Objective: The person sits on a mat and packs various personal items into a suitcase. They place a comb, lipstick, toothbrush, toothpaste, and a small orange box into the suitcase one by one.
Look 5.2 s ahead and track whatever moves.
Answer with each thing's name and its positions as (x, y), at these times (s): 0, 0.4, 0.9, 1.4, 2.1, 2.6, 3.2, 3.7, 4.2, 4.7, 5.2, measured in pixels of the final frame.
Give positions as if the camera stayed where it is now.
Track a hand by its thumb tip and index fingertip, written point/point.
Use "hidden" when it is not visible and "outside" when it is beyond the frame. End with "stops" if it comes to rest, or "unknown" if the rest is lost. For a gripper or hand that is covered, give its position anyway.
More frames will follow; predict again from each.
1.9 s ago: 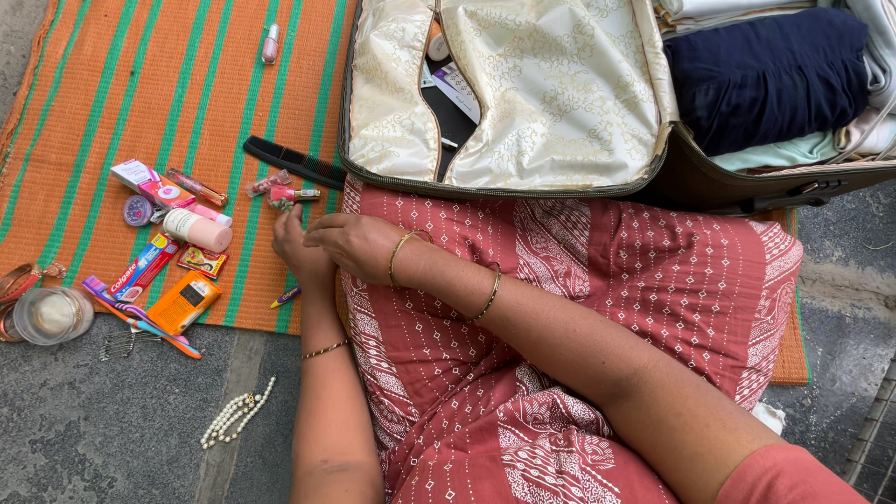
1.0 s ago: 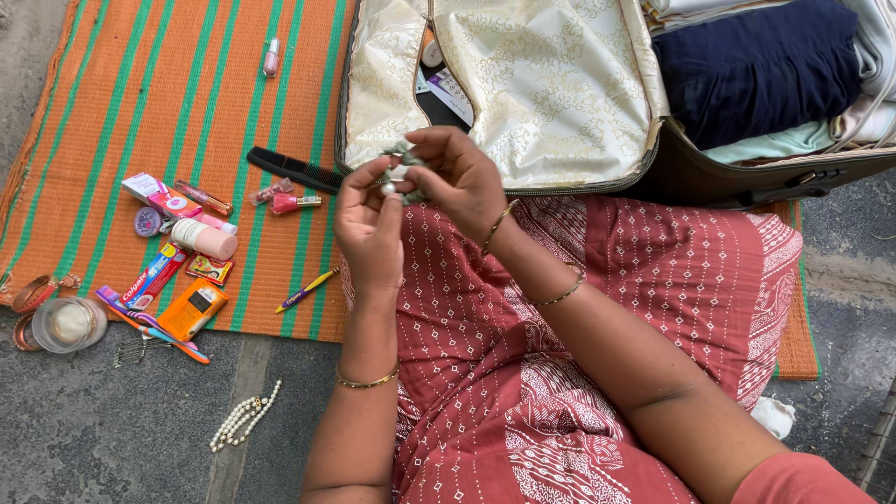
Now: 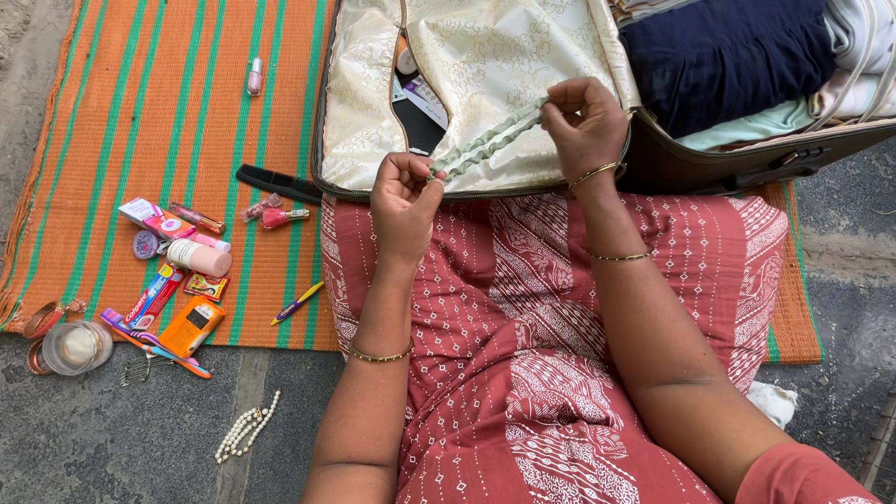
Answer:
green hair scrunchie: (489, 141) (491, 132) (483, 118) (464, 97) (479, 77) (412, 114) (426, 137) (412, 152) stops
left hand: (442, 176)/(423, 170) (472, 147)/(461, 138) (427, 153)/(418, 149) (462, 175)/(457, 169) (467, 182)/(463, 171) (471, 194)/(463, 183) (455, 171)/(453, 179) (430, 157)/(430, 170) (391, 154)/(394, 167) (325, 182)/(331, 190) (288, 225)/(279, 216)
right hand: (544, 102)/(553, 93) (511, 126)/(520, 112) (501, 135)/(504, 136) (461, 145)/(450, 134) (450, 128)/(460, 102) (423, 141)/(415, 139) (437, 155)/(451, 152) (435, 159)/(435, 158) (401, 173)/(391, 158) (335, 203)/(312, 166) (298, 239)/(274, 206)

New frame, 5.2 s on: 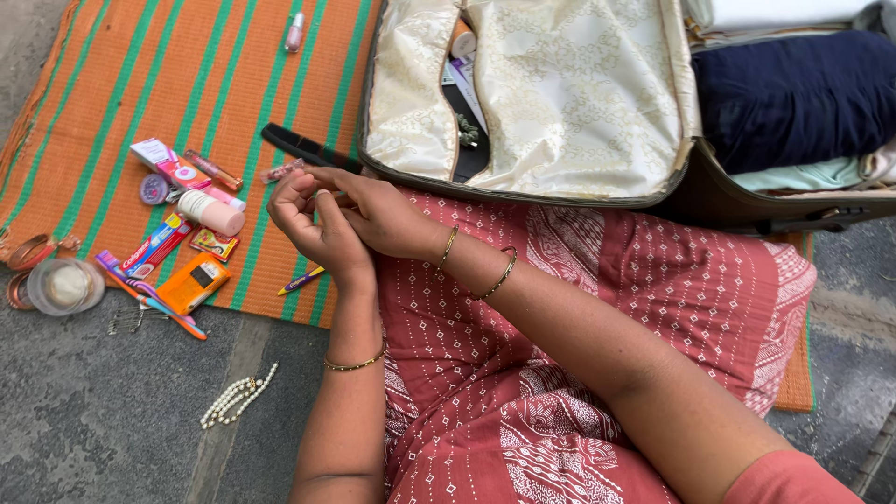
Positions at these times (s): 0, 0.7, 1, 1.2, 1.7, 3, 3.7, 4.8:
pink nail polish bottle with gold cap: (311, 181) (311, 181) (311, 181) (311, 181) (311, 181) (313, 192) (313, 200) hidden
left hand: (320, 192)/(312, 181) (309, 200)/(292, 167) (301, 210)/(286, 178) (306, 221)/(301, 190) (319, 234)/(326, 211) (376, 229)/(351, 218) (358, 217)/(321, 217) (328, 231)/(330, 222)
right hand: (331, 208)/(309, 169) (299, 197)/(286, 177) (307, 215)/(307, 200) (319, 224)/(323, 210) (347, 239)/(350, 224) (356, 244)/(351, 221) (343, 239)/(348, 229) (309, 239)/(309, 235)

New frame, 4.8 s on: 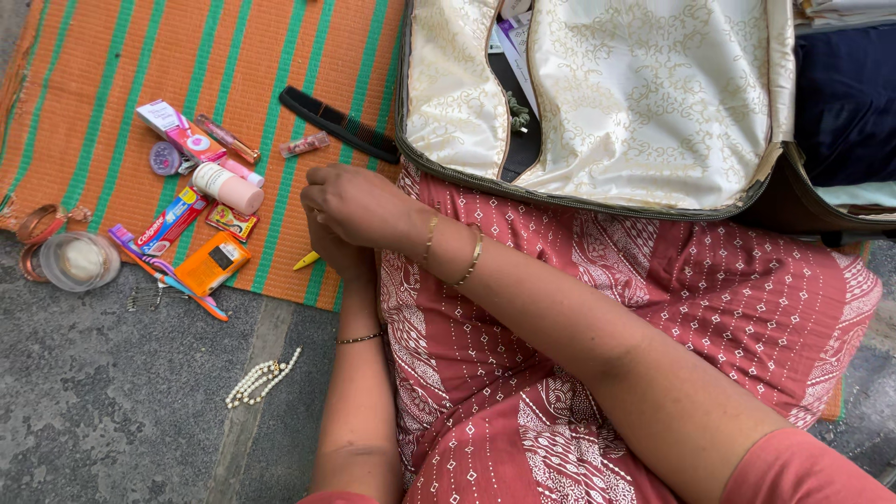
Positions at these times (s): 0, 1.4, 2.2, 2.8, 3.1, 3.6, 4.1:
pink nail polish bottle with gold cap: hidden hidden outside (858, 232) outside outside (855, 252)
left hand: (337, 196)/(340, 185) (637, 237)/(633, 223) (643, 212)/(657, 203) (642, 184)/(614, 131) (661, 216)/(644, 169) (615, 201)/(599, 267) (656, 204)/(642, 168)
right hand: (320, 215)/(319, 209) (786, 181)/(694, 195) (860, 175)/(768, 169) (649, 168)/(663, 144) (675, 175)/(687, 166) (692, 243)/(667, 219) (676, 165)/(685, 158)

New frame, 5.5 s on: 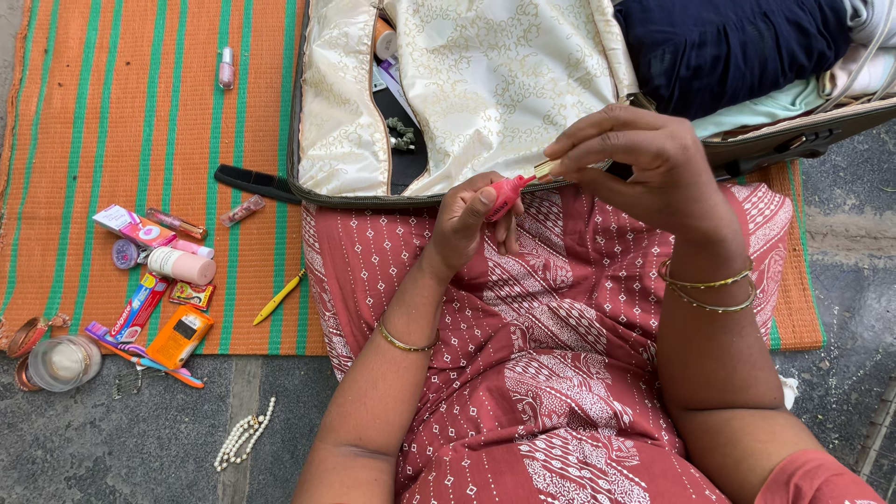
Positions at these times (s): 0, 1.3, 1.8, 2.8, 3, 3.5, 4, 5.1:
pink nail polish bottle with gold cap: (514, 189) (519, 187) (518, 185) (507, 173) (501, 174) (485, 168) (500, 172) (510, 172)
left hand: (486, 190)/(517, 210) (510, 207)/(521, 175) (510, 206)/(520, 174) (504, 197)/(504, 163) (500, 198)/(498, 163) (499, 185)/(474, 160) (503, 196)/(498, 166) (508, 201)/(509, 173)
right hand: (570, 176)/(561, 166) (591, 169)/(597, 128) (548, 191)/(544, 155) (515, 175)/(540, 152) (518, 181)/(534, 153) (497, 169)/(529, 151) (530, 160)/(514, 134) (503, 181)/(532, 136)

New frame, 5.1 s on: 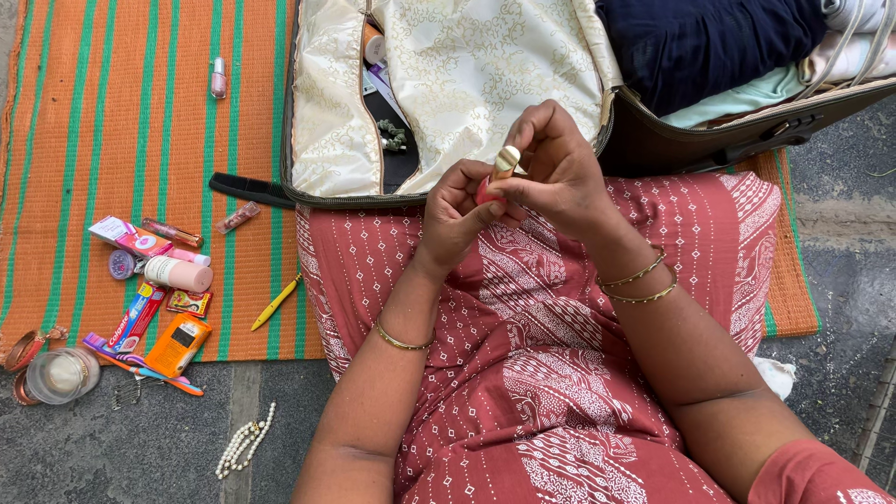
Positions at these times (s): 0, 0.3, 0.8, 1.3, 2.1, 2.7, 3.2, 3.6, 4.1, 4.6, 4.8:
left hand: (498, 204)/(499, 176) (495, 205)/(495, 166) (497, 198)/(494, 167) (499, 204)/(496, 176) (500, 200)/(505, 169) (503, 200)/(506, 164) (506, 203)/(506, 169) (517, 193)/(499, 161) (514, 195)/(499, 160) (507, 182)/(489, 153) (501, 175)/(474, 151)
right hand: (491, 184)/(518, 139) (511, 173)/(489, 139) (502, 175)/(486, 148) (506, 171)/(502, 150) (509, 170)/(497, 148) (516, 171)/(497, 143) (507, 175)/(505, 143) (515, 164)/(519, 142) (520, 169)/(509, 134) (505, 164)/(502, 139) (503, 154)/(501, 131)

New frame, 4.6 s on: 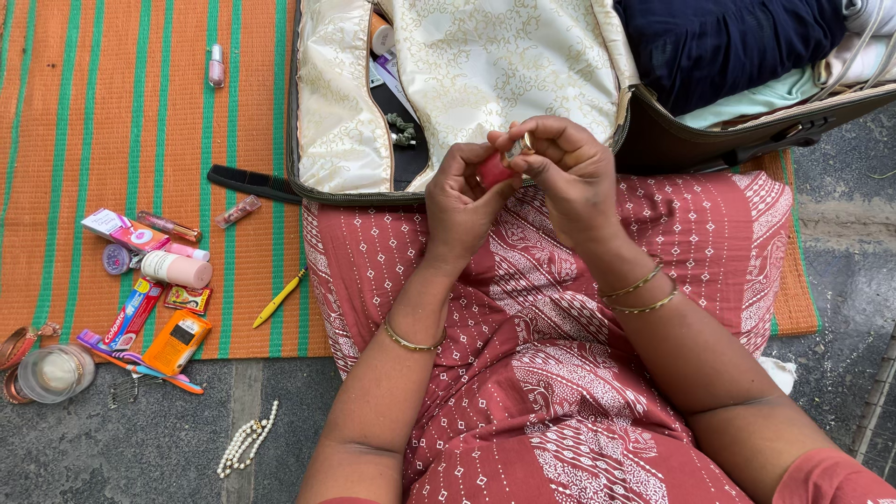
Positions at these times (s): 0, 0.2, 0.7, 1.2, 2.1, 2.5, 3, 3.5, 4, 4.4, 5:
pink nail polish bottle with gold cap: (503, 161) (498, 155) (520, 127) (438, 156) (389, 131) stops
yellow and purple pen: (280, 298) (280, 298) (280, 298) (280, 298) (280, 298) (280, 298) (280, 298) (242, 334) (239, 330) (269, 267) (256, 230)
left hand: (517, 175)/(499, 145) (512, 167)/(484, 143) (497, 163)/(473, 131) (414, 163)/(375, 146) (411, 169)/(419, 155) (361, 223)/(359, 205) (275, 255)/(262, 245) (294, 267)/(280, 265) (292, 269)/(288, 271) (281, 272)/(274, 271) (273, 247)/(261, 233)
right hand: (519, 156)/(516, 130) (517, 146)/(516, 122) (537, 127)/(556, 106) (447, 170)/(446, 146) (439, 191)/(427, 178) (395, 256)/(367, 229) (324, 311)/(285, 282) (297, 315)/(270, 290) (287, 318)/(267, 290) (295, 317)/(281, 298) (287, 251)/(276, 174)

